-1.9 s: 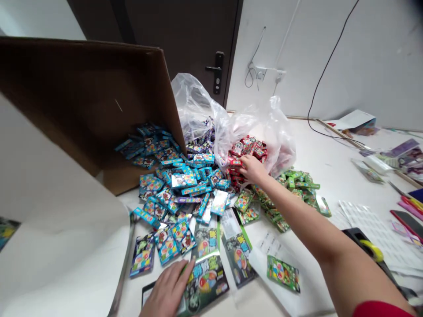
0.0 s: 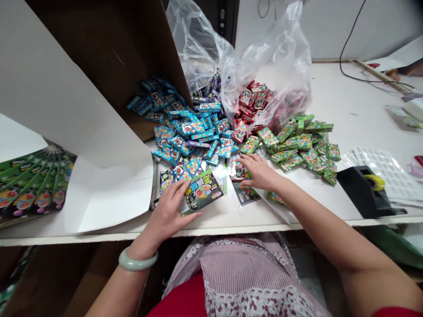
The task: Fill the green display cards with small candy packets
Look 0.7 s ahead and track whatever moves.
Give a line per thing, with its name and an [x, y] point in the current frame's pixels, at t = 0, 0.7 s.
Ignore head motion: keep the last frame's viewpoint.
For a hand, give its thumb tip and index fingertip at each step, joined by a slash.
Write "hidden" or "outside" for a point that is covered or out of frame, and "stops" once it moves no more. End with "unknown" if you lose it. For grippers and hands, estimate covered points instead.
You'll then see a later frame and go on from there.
green display card: [201, 191] [221, 194]
left hand: [198, 211]/[192, 181] [208, 221]/[205, 184]
right hand: [241, 185]/[236, 164] [241, 207]/[224, 181]

